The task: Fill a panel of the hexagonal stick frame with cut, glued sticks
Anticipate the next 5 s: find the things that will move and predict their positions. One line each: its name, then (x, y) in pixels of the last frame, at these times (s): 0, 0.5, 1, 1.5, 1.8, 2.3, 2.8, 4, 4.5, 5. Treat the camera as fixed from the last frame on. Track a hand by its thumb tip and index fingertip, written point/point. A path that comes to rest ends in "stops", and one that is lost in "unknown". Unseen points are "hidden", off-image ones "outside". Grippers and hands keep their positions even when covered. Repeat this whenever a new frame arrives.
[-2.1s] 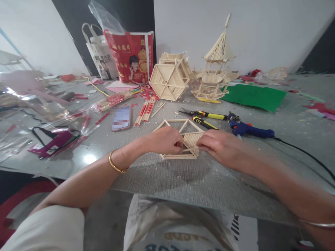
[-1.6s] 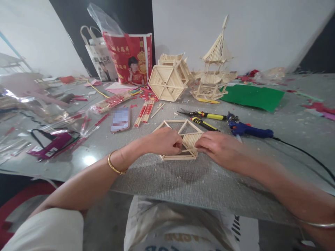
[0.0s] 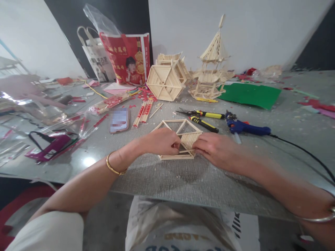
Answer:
yellow and black cutting snips: (200, 116) (200, 116) (200, 116) (200, 116) (200, 116) (200, 116) (200, 116) (190, 102) (183, 123) (181, 126)
short wooden stick piece: (186, 149) (186, 150) (186, 150) (186, 150) (186, 151) (189, 148) (191, 147) (156, 116) (151, 111) (153, 110)
left hand: (175, 149)/(174, 154) (175, 149)/(174, 154) (175, 149)/(174, 154) (174, 148)/(173, 153) (174, 149)/(173, 154) (183, 147)/(184, 150) (185, 146)/(186, 150) (155, 121)/(153, 124) (152, 115)/(149, 121) (152, 115)/(150, 120)
right hand: (195, 149)/(193, 152) (198, 147)/(193, 152) (196, 148)/(192, 151) (195, 149)/(192, 151) (194, 150)/(194, 152) (195, 149)/(194, 151) (196, 147)/(194, 150) (191, 112)/(190, 114) (192, 134)/(186, 125) (183, 136)/(181, 129)

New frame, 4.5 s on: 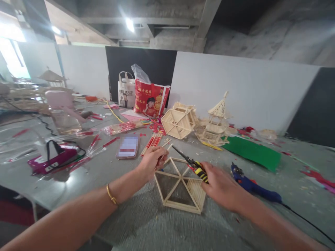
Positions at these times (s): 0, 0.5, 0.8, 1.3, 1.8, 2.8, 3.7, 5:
yellow and black cutting snips: (195, 166) (193, 169) (193, 169) (195, 168) (194, 164) (192, 165) (192, 162) (188, 164)
left hand: (168, 152)/(164, 156) (170, 152)/(167, 156) (172, 154)/(168, 157) (174, 151)/(170, 159) (170, 148)/(170, 155) (173, 146)/(171, 155) (175, 148)/(173, 156) (181, 149)/(173, 158)
right hand: (203, 180)/(197, 168) (194, 181)/(192, 171) (192, 180)/(192, 173) (198, 179)/(195, 174) (198, 175)/(195, 170) (197, 177)/(192, 170) (200, 176)/(196, 170) (200, 177)/(195, 171)

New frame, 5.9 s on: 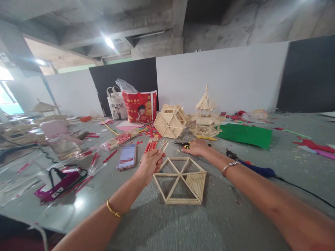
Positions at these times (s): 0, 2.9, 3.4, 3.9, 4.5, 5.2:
short wooden stick piece: (163, 148) hidden hidden (189, 177) (198, 195) (197, 197)

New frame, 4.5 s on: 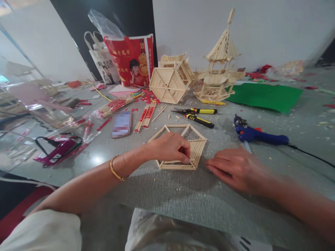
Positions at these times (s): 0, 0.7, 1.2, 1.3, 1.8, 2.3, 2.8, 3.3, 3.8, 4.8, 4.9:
left hand: (187, 162)/(188, 160) (185, 164)/(186, 163) (186, 161)/(187, 163) (185, 161)/(187, 163) (184, 162)/(187, 165) (183, 162)/(186, 166) stops
right hand: (210, 166)/(209, 169) (210, 165)/(208, 168) (210, 167)/(208, 169) (209, 167)/(208, 170) (209, 167)/(208, 171) (209, 166)/(207, 169) (196, 173)/(200, 170) (194, 168)/(198, 168) (198, 166)/(200, 164) (199, 165)/(199, 163) (199, 165)/(198, 162)

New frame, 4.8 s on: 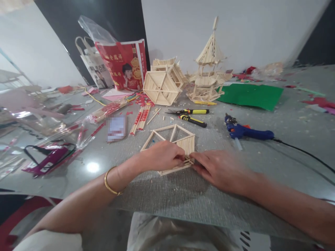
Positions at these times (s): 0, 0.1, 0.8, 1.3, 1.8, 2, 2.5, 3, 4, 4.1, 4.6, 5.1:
left hand: (180, 161)/(180, 166) (180, 161)/(180, 166) (179, 161)/(178, 166) (179, 162)/(177, 166) (179, 159)/(176, 165) (178, 157)/(175, 163) (176, 157)/(177, 164) (176, 157)/(176, 164) stops
right hand: (195, 165)/(195, 163) (195, 165)/(194, 161) (191, 164)/(195, 162) (191, 165)/(195, 164) (190, 165)/(197, 164) (189, 163)/(196, 162) (188, 164)/(194, 162) (187, 163)/(194, 161) (187, 162)/(194, 161) (188, 162)/(194, 161) (187, 163)/(192, 160) (199, 150)/(201, 146)

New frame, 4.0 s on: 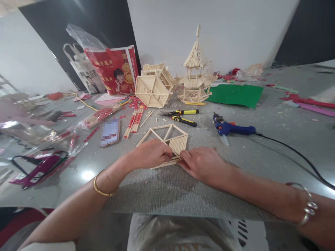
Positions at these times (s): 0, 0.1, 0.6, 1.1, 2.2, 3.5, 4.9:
yellow and black cutting snips: (178, 115) (178, 115) (178, 115) (178, 115) hidden (207, 115) (188, 132)
short wooden stick piece: (175, 158) (175, 158) (175, 157) (174, 157) (172, 158) (166, 129) (162, 128)
left hand: (168, 157)/(170, 163) (168, 156)/(170, 163) (167, 156)/(169, 162) (166, 156)/(169, 163) (165, 158)/(166, 164) (165, 136)/(164, 139) (160, 130)/(158, 134)
right hand: (180, 161)/(186, 160) (180, 161)/(186, 160) (180, 162)/(185, 159) (190, 148)/(191, 145) unknown

